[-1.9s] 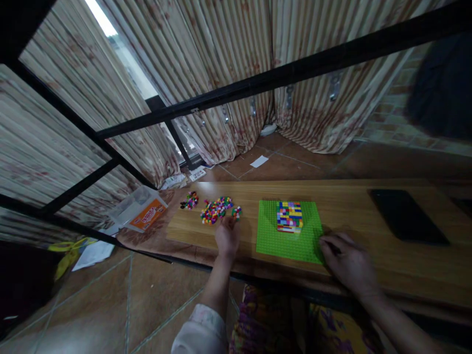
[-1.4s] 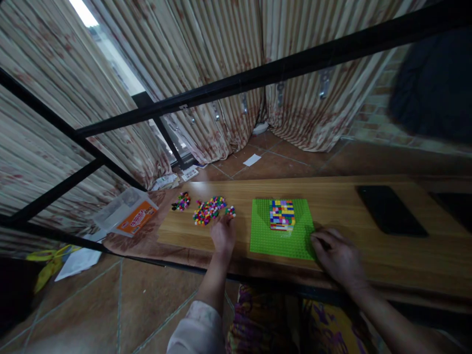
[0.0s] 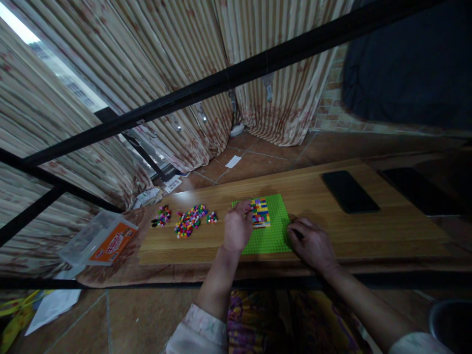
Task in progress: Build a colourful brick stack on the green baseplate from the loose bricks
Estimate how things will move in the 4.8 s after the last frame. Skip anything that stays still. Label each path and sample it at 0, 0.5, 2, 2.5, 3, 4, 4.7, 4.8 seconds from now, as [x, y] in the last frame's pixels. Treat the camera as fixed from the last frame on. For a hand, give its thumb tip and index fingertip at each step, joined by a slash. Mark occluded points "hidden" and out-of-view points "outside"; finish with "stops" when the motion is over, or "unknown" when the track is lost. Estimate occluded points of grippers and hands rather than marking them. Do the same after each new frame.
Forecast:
left hand: [248, 214]/[255, 203] [249, 209]/[250, 202] [252, 206]/[249, 200] [257, 205]/[252, 199] [239, 205]/[238, 202] [209, 227]/[211, 219] [210, 224]/[214, 223] [209, 223]/[212, 223]

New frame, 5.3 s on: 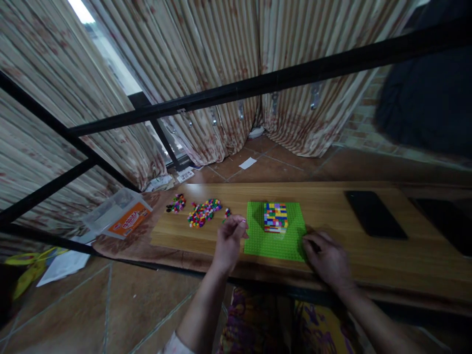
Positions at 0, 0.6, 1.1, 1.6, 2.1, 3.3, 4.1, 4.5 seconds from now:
small pink brick: [243, 225] [267, 236] [282, 223] [266, 215] [264, 213] hidden hidden hidden
left hand: [246, 223]/[245, 224] [272, 235]/[273, 240] [261, 231]/[263, 237] [263, 221]/[267, 219] [267, 224]/[268, 214] [268, 228]/[269, 214] [256, 222]/[254, 221] [256, 222]/[255, 218]
right hand: [307, 242]/[303, 242] [273, 245]/[265, 238] [285, 221]/[283, 219] [272, 212]/[264, 213] [270, 216]/[261, 209] [270, 211]/[277, 200] [280, 214]/[287, 205] [291, 223]/[293, 217]

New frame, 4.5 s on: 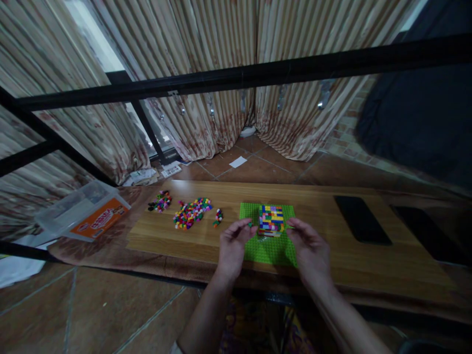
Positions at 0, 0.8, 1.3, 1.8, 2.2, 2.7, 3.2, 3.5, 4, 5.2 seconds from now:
small green brick: [251, 225] [259, 216] hidden hidden hidden hidden hidden hidden hidden hidden
small green brick: hidden hidden hidden hidden hidden hidden hidden [220, 230] [253, 248] [286, 223]
small dark green brick: hidden hidden hidden hidden hidden hidden hidden hidden [250, 248] [223, 234]
left hand: [253, 226]/[251, 222] [256, 218]/[264, 219] [255, 219]/[263, 205] [255, 215]/[256, 207] [260, 216]/[258, 210] [263, 215]/[258, 212] [215, 230]/[215, 224] [221, 235]/[221, 231] [252, 256]/[252, 249] [222, 239]/[225, 236]
right hand: [288, 228]/[290, 221] [298, 234]/[298, 229] [296, 232]/[297, 226] [274, 216]/[285, 202] [265, 214]/[276, 200] [266, 215]/[275, 203] [240, 246]/[236, 236] [242, 249]/[239, 241] [256, 256]/[252, 248] [290, 227]/[288, 225]

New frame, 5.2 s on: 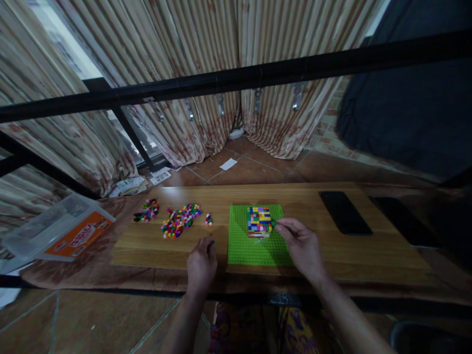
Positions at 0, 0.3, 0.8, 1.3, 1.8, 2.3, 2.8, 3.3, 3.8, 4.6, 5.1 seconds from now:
small orange brick: hidden hidden [208, 238] [208, 238] [208, 238] [208, 238] [211, 239] [218, 237] [260, 222] hidden hidden
left hand: [212, 245]/[216, 241] [210, 238]/[215, 236] [246, 236]/[253, 221] [257, 237]/[268, 220] [258, 238]/[268, 220] [207, 246]/[205, 235] [210, 242]/[212, 237] [220, 238]/[225, 236] [261, 224]/[266, 224] [263, 222]/[265, 223] [265, 226]/[268, 227]
right hand: [277, 226]/[276, 225] [271, 222]/[270, 221] [270, 221]/[271, 219] [271, 219]/[272, 215] [270, 220]/[272, 216] [290, 240]/[290, 235] [280, 256]/[280, 250] [300, 245]/[298, 241] [299, 247]/[292, 242] stops

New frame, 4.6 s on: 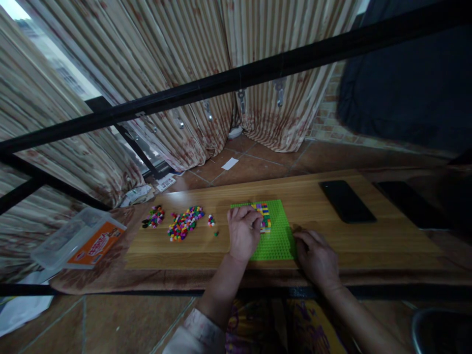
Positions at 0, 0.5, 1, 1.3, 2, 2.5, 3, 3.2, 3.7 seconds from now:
small dark green brick: [217, 234] [217, 234] [217, 234] [216, 235] [214, 237] [238, 228] hidden hidden hidden
left hand: [262, 218]/[264, 219] [263, 222]/[266, 223] [259, 225]/[264, 218] [219, 238]/[222, 232] [214, 238]/[219, 237] [237, 230]/[240, 225] [258, 219]/[262, 219] [260, 220]/[263, 220] [260, 224]/[263, 220]

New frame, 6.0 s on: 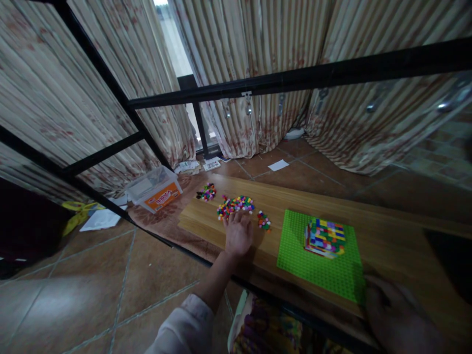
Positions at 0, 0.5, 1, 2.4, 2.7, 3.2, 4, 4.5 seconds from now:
left hand: [251, 223]/[255, 218] [258, 224]/[265, 224] [266, 216]/[272, 213] [325, 234]/[330, 238] [324, 238]/[330, 238] [324, 240]/[330, 239] [329, 244]/[331, 233] [322, 244]/[330, 232]

